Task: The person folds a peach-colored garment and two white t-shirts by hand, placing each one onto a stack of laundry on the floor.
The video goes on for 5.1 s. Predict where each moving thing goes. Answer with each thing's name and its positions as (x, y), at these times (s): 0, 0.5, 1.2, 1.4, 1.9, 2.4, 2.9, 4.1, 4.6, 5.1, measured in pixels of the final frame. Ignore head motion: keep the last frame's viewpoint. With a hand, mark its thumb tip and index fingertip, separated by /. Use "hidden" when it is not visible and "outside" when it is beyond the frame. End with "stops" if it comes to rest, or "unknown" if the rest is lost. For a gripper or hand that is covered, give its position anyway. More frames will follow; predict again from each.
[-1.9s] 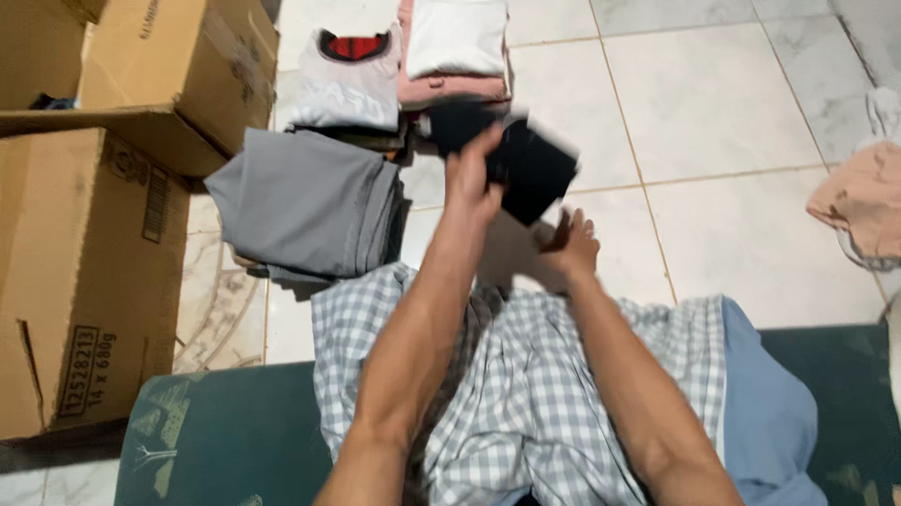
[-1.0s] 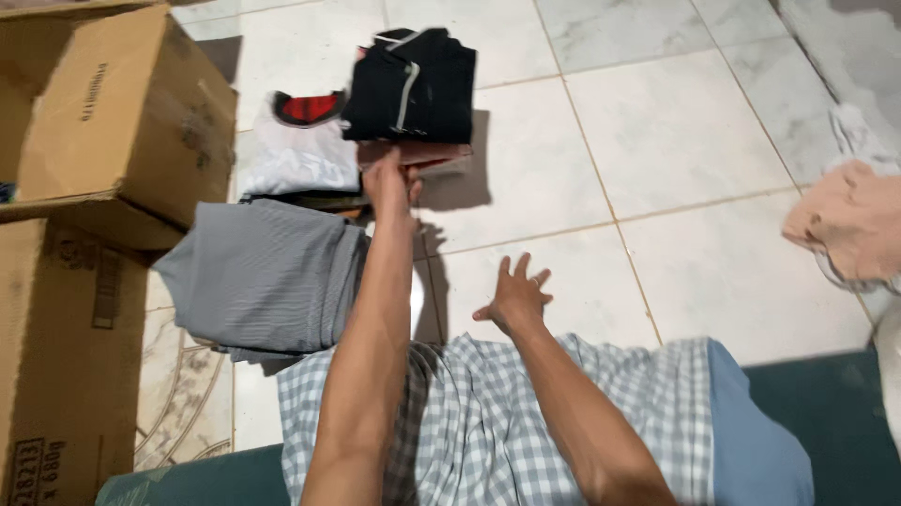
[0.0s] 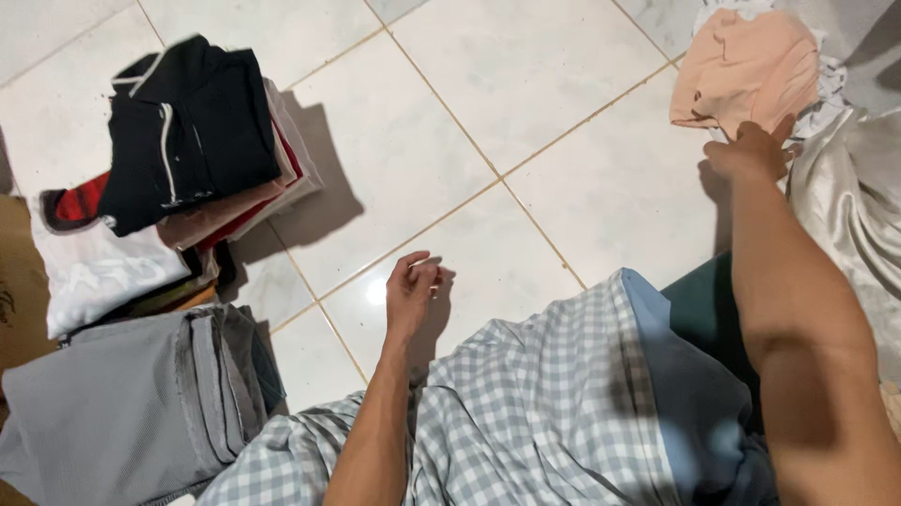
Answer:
peach-colored shirt: (746, 73) (754, 98) (276, 382) (289, 390) (398, 362) (428, 387) (372, 361) (366, 319) (369, 335) (360, 362)
left hand: (431, 267)/(429, 255) (474, 278)/(478, 265) (362, 287)/(289, 271) (389, 284)/(351, 271) (350, 303)/(365, 318) (299, 326)/(290, 313) (229, 310)/(235, 297) (339, 328)/(320, 292) (276, 333)/(257, 323) (204, 352)/(178, 353)
right hand: (710, 150)/(739, 136) (623, 128)/(627, 135) (414, 293)/(372, 279) (392, 317)/(359, 319) (517, 193)/(498, 192) (564, 192)/(541, 180) (535, 175)/(534, 133) (447, 285)/(457, 276) (519, 232)/(529, 212) (568, 216)/(570, 199)

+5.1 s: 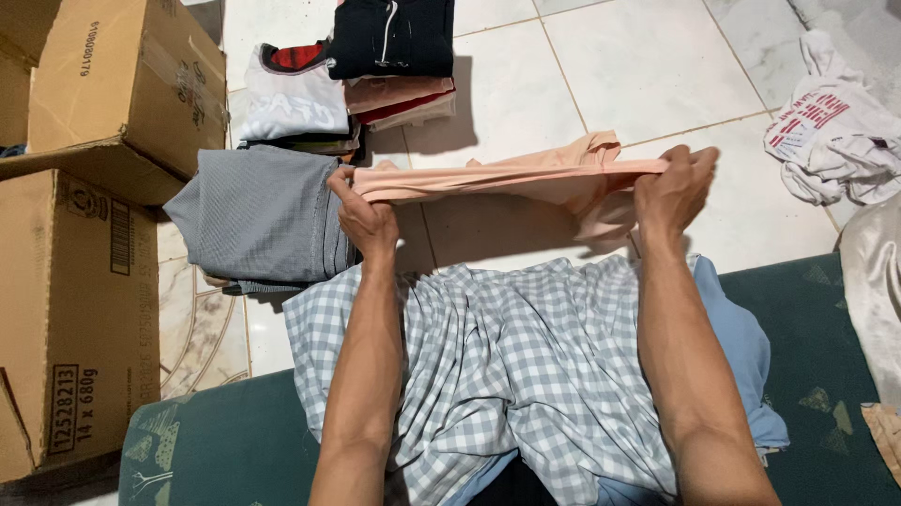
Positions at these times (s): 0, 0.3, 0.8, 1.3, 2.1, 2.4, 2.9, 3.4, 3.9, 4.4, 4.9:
peach-colored shirt: (514, 180) (526, 185) (579, 175) (596, 25) (538, 179) (536, 168) (548, 150) (606, 147) (588, 75) (604, 122) (574, 175)
left hand: (366, 182)/(352, 174) (372, 184)/(370, 157) (328, 152)/(351, 133) (394, 16)/outside (406, 248)/(404, 242) (394, 224)/(397, 211) (399, 178)/(398, 165) (332, 149)/(356, 135) outside (424, 140)/(424, 137) (429, 251)/(415, 238)
right hand: (656, 178)/(662, 164) (689, 145)/(685, 149) (776, 112)/(720, 115) outside (631, 259)/(649, 272) (655, 212)/(673, 236) (681, 174)/(678, 180) (775, 149)/(757, 152) outside (805, 135)/(788, 139) (716, 248)/(723, 258)

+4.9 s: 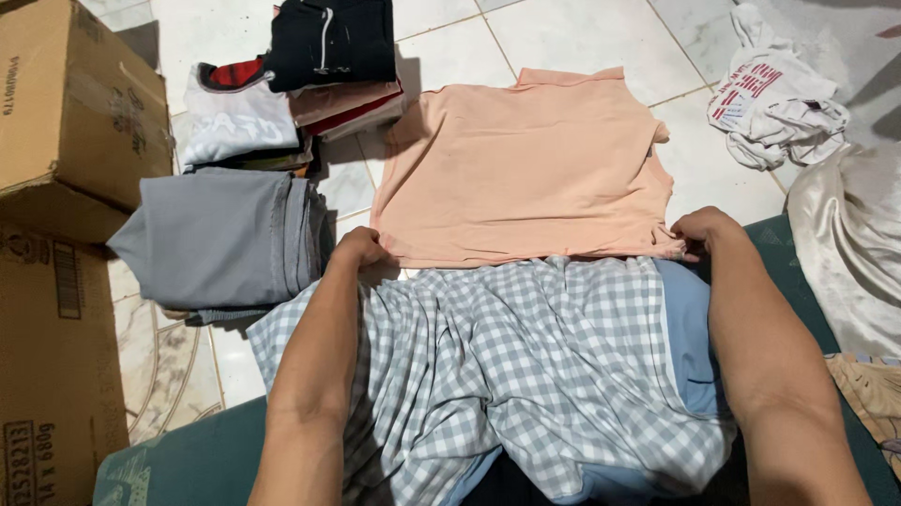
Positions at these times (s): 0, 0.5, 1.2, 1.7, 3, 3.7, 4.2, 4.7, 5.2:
peach-colored shirt: (524, 171) (518, 156) (518, 156) (519, 161) (520, 187) (517, 184) (520, 193) (525, 187) (521, 184)
left hand: (391, 263)/(377, 250) (382, 211)/(372, 208) (375, 212)/(367, 210) (369, 213)/(361, 218) (409, 227)/(400, 226) (511, 220)/(509, 232) (562, 202)/(565, 212) (551, 209)/(554, 213) (585, 216)/(574, 230)
right hand: (668, 228)/(675, 237) (680, 168)/(674, 175) (644, 215)/(653, 217) (659, 202)/(669, 204) (636, 193)/(645, 201) (619, 211)/(626, 227) (654, 210)/(663, 219) (663, 196)/(672, 201) (646, 188)/(657, 191)

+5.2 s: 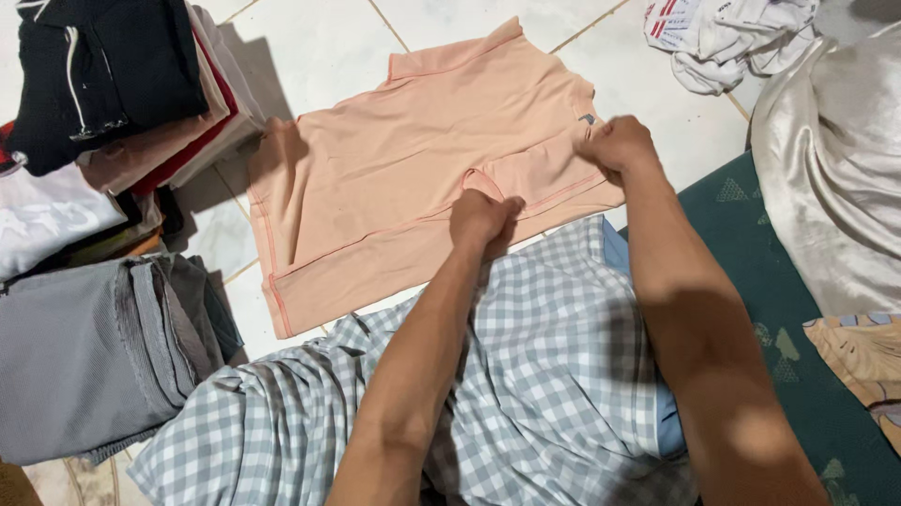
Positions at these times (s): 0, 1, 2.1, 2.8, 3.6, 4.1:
peach-colored shirt: (429, 171) (434, 177) (422, 177) (430, 178) (419, 211) (431, 217)
left hand: (513, 202)/(504, 220) (497, 207)/(496, 216) (304, 249)/(294, 258) (238, 184)/(241, 177) (277, 280)/(269, 279) (268, 249)/(233, 253)
right hand: (583, 144)/(597, 146) (594, 165)/(597, 164) (577, 171)/(574, 170) (512, 31)/(530, 24) (567, 173)/(575, 151) (574, 176)/(568, 139)

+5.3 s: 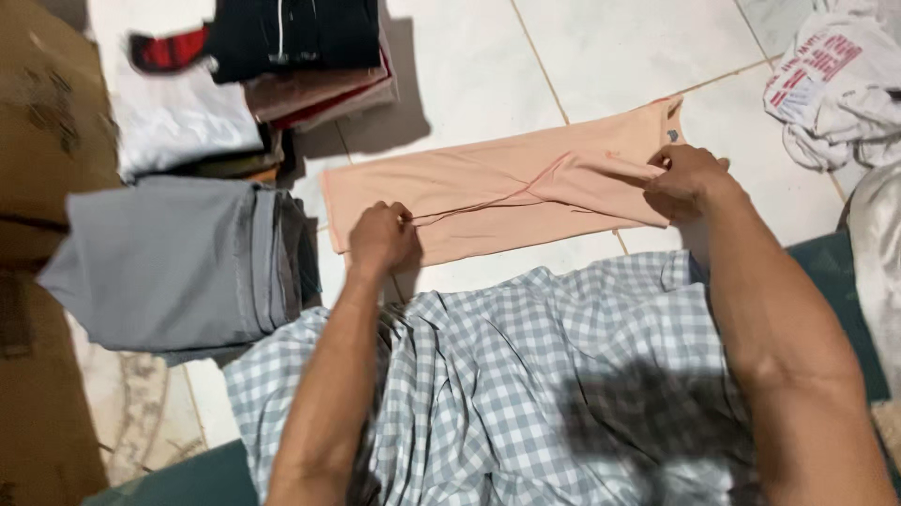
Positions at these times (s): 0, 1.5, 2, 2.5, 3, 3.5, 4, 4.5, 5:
peach-colored shirt: (507, 190) (514, 198) (506, 196) (515, 178) (514, 194) (554, 191) (563, 183) (567, 184) (570, 175)
left hand: (409, 222)/(407, 216) (550, 198)/(538, 185) (509, 194)/(507, 191) (348, 220)/(345, 222) (369, 224)/(341, 226) (463, 216)/(457, 190) (449, 231)/(452, 226) (453, 225)/(455, 224) (445, 220)/(445, 218)
right hand: (646, 192)/(651, 161) (664, 169)/(683, 152) (627, 176)/(631, 172) (520, 210)/(520, 202) (479, 241)/(486, 214) (523, 182)/(508, 195) (491, 199)/(514, 183) (485, 201)/(500, 180) (537, 201)/(549, 171)

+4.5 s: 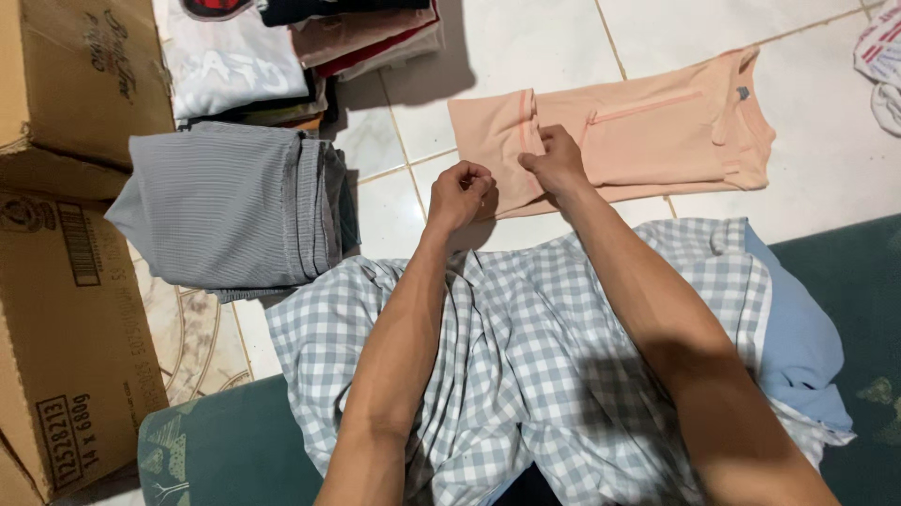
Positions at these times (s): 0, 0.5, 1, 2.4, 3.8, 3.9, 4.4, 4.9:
peach-colored shirt: (612, 138) (616, 128) (622, 131) (620, 131) (619, 128) (613, 134) (549, 150) (519, 146)
left hand: (486, 180)/(487, 180) (478, 175)/(477, 173) (489, 185)/(485, 183) (525, 189)/(520, 176) (521, 154)/(472, 127) (514, 151)/(465, 144) (464, 140)/(447, 133) (533, 146)/(514, 147)
right hand: (521, 155)/(538, 133) (577, 156)/(593, 124) (577, 134)/(604, 118) (596, 107)/(615, 109) (559, 141)/(578, 103) (558, 148)/(578, 112) (506, 164)/(514, 147) (603, 113)/(572, 128)

